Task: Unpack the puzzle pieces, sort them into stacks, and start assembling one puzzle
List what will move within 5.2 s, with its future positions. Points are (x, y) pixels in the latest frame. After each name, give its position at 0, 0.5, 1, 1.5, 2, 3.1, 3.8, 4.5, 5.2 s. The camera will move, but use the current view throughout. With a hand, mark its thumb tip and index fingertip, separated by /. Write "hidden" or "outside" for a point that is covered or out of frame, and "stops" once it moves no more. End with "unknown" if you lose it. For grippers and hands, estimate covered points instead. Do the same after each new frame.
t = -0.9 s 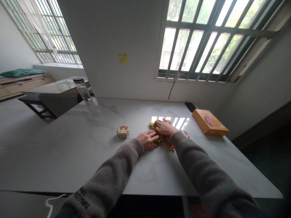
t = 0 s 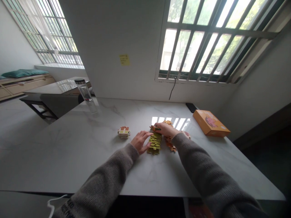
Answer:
stack of green-backed puzzle pieces: (155, 143) (153, 149) (153, 149) (153, 149) (153, 149) (153, 145) (154, 135) (138, 145) (144, 147)
small bunch of green puzzle pieces: (156, 129) (151, 131) (151, 134) (150, 134) (146, 137) (139, 147) (139, 147) hidden hidden
orange and yellow puzzle piece: hidden hidden hidden hidden hidden hidden hidden (140, 142) (147, 144)
left hand: (150, 142)/(153, 135) (153, 142)/(147, 123) (149, 135)/(149, 128) (146, 132)/(141, 130) unknown
right hand: (156, 131)/(154, 127) (153, 128)/(151, 127) (152, 132)/(151, 127) (149, 139)/(149, 129) (149, 142)/(150, 133) (153, 158)/(150, 135) (152, 138)/(151, 126) (140, 137)/(138, 134) (147, 139)/(148, 138)

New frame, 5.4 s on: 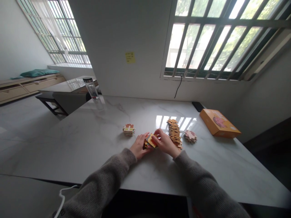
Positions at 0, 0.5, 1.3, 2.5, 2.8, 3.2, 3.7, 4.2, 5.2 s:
orange and yellow puzzle piece: (152, 140) (152, 138) (154, 141) (150, 138) (135, 125) (129, 126) (129, 127) (128, 127) hidden
purple, red and yellow puzzle piece: hidden hidden hidden hidden (151, 139) (151, 139) (151, 139) (150, 139) (129, 125)
left hand: (153, 149)/(150, 133) (151, 146)/(147, 132) (148, 145)/(150, 138) (146, 143)/(145, 139) (131, 130)/(131, 127) (125, 130)/(126, 127) (124, 130)/(125, 128) (150, 145)/(152, 136) (126, 129)/(125, 125)
right hand: (153, 136)/(154, 135) (153, 141)/(154, 131) (156, 146)/(156, 138) (153, 144)/(154, 139) (158, 139)/(157, 131) (160, 138)/(159, 130) (158, 139)/(156, 135) (155, 143)/(155, 137) (160, 139)/(157, 132)

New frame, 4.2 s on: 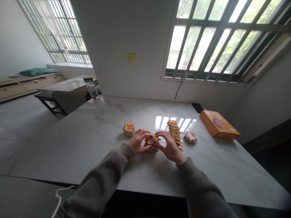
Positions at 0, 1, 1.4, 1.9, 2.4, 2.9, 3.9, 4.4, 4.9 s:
purple, red and yellow puzzle piece: (151, 140) (129, 125) (130, 126) (129, 128) (129, 127) hidden hidden hidden hidden
gray-green and orange puzzle piece: hidden (152, 139) (152, 139) (152, 139) (152, 138) (129, 126) (129, 126) (129, 126) hidden
green puzzle piece: hidden hidden hidden hidden hidden (152, 140) (152, 138) (152, 139) (129, 124)
left hand: (151, 146)/(153, 137) (126, 129)/(126, 125) (125, 131)/(127, 127) (132, 131)/(133, 128) (150, 144)/(151, 140) (125, 129)/(127, 125) (130, 130)/(131, 125) (150, 145)/(150, 140) (126, 127)/(126, 125)
right hand: (156, 144)/(156, 138) (161, 140)/(158, 133) (161, 139)/(159, 133) (157, 144)/(155, 138) (157, 144)/(156, 137) (160, 141)/(158, 133) (156, 144)/(156, 138) (155, 145)/(154, 137) (160, 140)/(157, 134)

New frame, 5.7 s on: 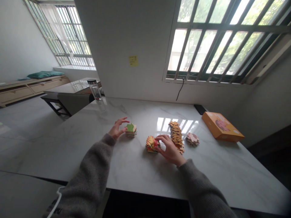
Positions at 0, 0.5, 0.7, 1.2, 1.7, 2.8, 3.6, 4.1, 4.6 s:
red and yellow puzzle piece: (154, 142) (155, 142) (153, 136) (158, 137) (151, 132) (132, 125) hidden hidden hidden
yellow puzzle piece with red stripes: hidden hidden (153, 145) (154, 144) (149, 139) (131, 129) stops
red, yellow and green puzzle piece: hidden hidden hidden hidden (154, 145) (153, 142) (154, 142) (192, 136) (192, 137)
left hand: (127, 129)/(129, 124) (150, 146)/(151, 141) (151, 142)/(149, 139) (154, 147)/(155, 140) (148, 141)/(148, 137) (129, 131)/(128, 126) (150, 147)/(151, 139) (147, 142)/(150, 138) (148, 144)/(151, 140)
right hand: (156, 147)/(155, 141) (158, 147)/(157, 140) (161, 139)/(160, 132) (161, 136)/(164, 139) (164, 136)/(163, 135) (156, 148)/(154, 141) (157, 148)/(155, 140) (192, 140)/(193, 135) (193, 140)/(194, 137)

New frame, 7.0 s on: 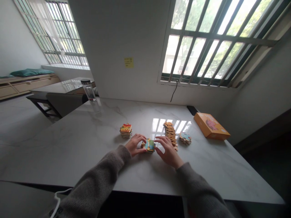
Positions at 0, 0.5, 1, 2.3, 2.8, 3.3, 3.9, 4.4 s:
blue and green puzzle piece: (150, 144) (149, 145) (149, 138) (125, 128) (126, 127) (126, 127) hidden hidden
yellow puzzle piece with green patch: hidden hidden (148, 145) (148, 145) (149, 144) (150, 143) (136, 130) (126, 127)
left hand: (147, 150)/(145, 144) (147, 151)/(147, 142) (146, 144)/(144, 140) (126, 131)/(126, 127) (127, 130)/(127, 124) (146, 149)/(147, 140) (134, 136)/(133, 130) (124, 130)/(124, 125)
right hand: (157, 147)/(155, 143) (154, 152)/(153, 147) (152, 141)/(152, 133) (156, 137)/(155, 129) (150, 151)/(147, 142) (151, 148)/(151, 138) (156, 138)/(155, 132) (155, 140)/(153, 133)

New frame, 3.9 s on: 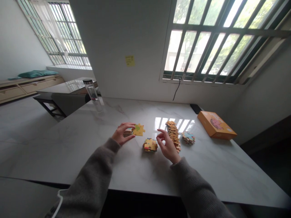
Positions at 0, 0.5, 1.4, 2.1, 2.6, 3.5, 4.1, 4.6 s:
yellow puzzle piece with green patch: (138, 130) (128, 127) stops
yellow-orange puzzle piece: (151, 144) (151, 144) (151, 143) (151, 140) (187, 135) (189, 136) (189, 136) hidden
blue puzzle piece with yellow edge: hidden hidden hidden (151, 146) (151, 146) (151, 146) (152, 144) (185, 136)
left hand: (135, 136)/(135, 129) (126, 130)/(126, 125) (147, 148)/(150, 138) (147, 146)/(147, 138) (148, 149)/(149, 141) (147, 148)/(149, 143) (149, 149)/(147, 142) (148, 151)/(150, 143)
right hand: (158, 138)/(157, 131) (157, 140)/(155, 132) (153, 149)/(152, 137) (155, 146)/(153, 139) (188, 140)/(189, 135) (174, 141)/(171, 137) (153, 151)/(153, 142) (185, 140)/(186, 135)

